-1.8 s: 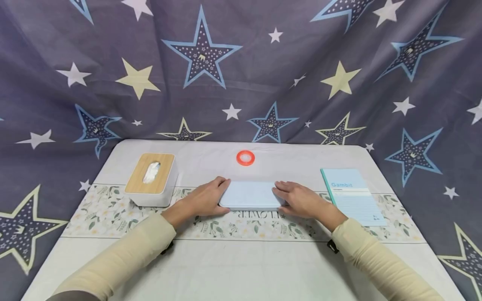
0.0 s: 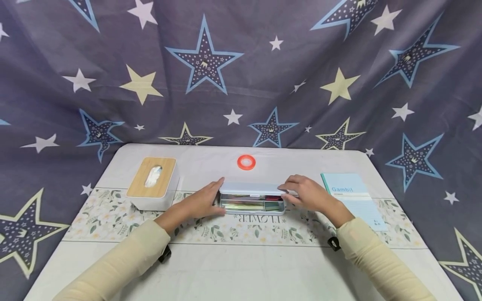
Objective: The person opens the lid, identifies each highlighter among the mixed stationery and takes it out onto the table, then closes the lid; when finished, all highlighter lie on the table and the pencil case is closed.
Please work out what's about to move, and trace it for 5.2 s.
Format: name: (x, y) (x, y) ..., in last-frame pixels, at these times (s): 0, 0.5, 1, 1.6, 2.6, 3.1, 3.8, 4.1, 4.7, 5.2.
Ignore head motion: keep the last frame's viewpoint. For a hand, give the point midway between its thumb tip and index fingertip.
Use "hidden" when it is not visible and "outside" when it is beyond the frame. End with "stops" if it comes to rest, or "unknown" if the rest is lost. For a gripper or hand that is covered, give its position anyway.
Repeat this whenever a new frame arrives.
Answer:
light blue pencil case with hinged lid: (252, 194) (253, 191) (253, 186) stops
blue highlighter: hidden hidden hidden hidden hidden hidden hidden hidden (248, 186) (260, 187)
right hand: (275, 192) (277, 179) (277, 166) (274, 162) (270, 169) (256, 184) (251, 191) (250, 190) (255, 188) (267, 187)

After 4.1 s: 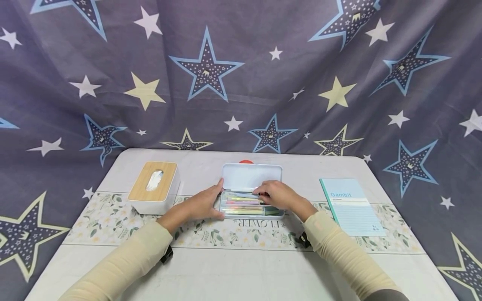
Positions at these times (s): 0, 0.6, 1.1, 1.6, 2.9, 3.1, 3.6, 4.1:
blue highlighter: hidden (248, 191) (260, 191) (276, 190) (300, 193) (302, 194) (303, 194) (306, 193)
right hand: (250, 195) (255, 193) (267, 192) (282, 190) (308, 193) (308, 195) (308, 194) (299, 190)

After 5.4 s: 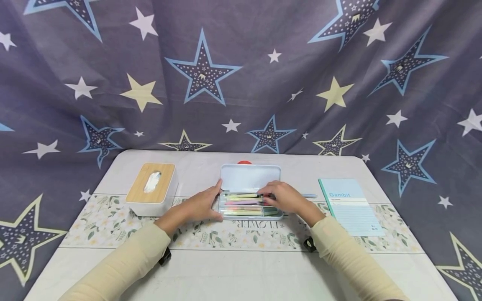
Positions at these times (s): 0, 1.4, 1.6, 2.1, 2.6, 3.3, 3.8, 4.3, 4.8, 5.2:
pink highlighter: (243, 202) (244, 202) (245, 201) (249, 200) (258, 198) (278, 194) (292, 194) (296, 195) (300, 197) (301, 198)
right hand: (255, 196) (248, 200) (249, 200) (254, 198) (264, 196) (284, 194) (296, 194) (303, 196) (307, 196) (308, 198)

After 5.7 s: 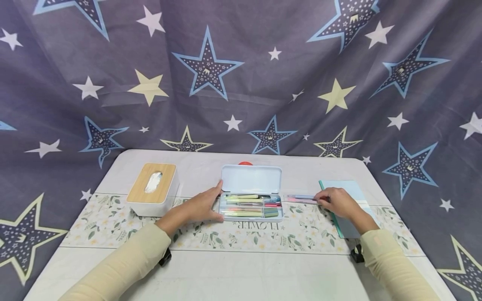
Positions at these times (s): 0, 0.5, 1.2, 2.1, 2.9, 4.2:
pale yellow highlighter: (246, 201) (246, 201) (246, 201) (246, 201) (248, 201) (268, 199)
right hand: (310, 200) (300, 196) (274, 194) (256, 201) (255, 202) (276, 199)

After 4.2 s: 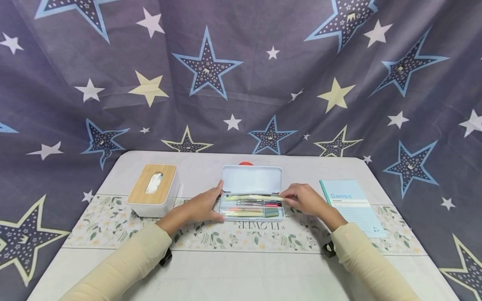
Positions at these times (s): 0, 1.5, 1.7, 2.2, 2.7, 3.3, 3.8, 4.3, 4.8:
pale yellow highlighter: (267, 198) (301, 203) stops
right hand: (276, 198) (308, 204) (310, 205) (310, 204) (311, 204) (302, 198) (285, 193) (275, 191) (265, 190)

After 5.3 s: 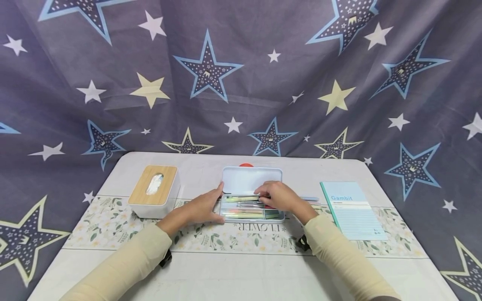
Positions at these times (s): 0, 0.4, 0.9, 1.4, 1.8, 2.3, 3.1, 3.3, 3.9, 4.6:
pale yellow highlighter: (244, 199) (244, 199) (243, 199) (247, 202) (256, 199) (275, 197) (300, 204) (303, 206) (306, 210) (305, 210)
right hand: (252, 196) (250, 198) (251, 201) (255, 200) (265, 197) (282, 197) (307, 206) (309, 209) (314, 212) (306, 206)

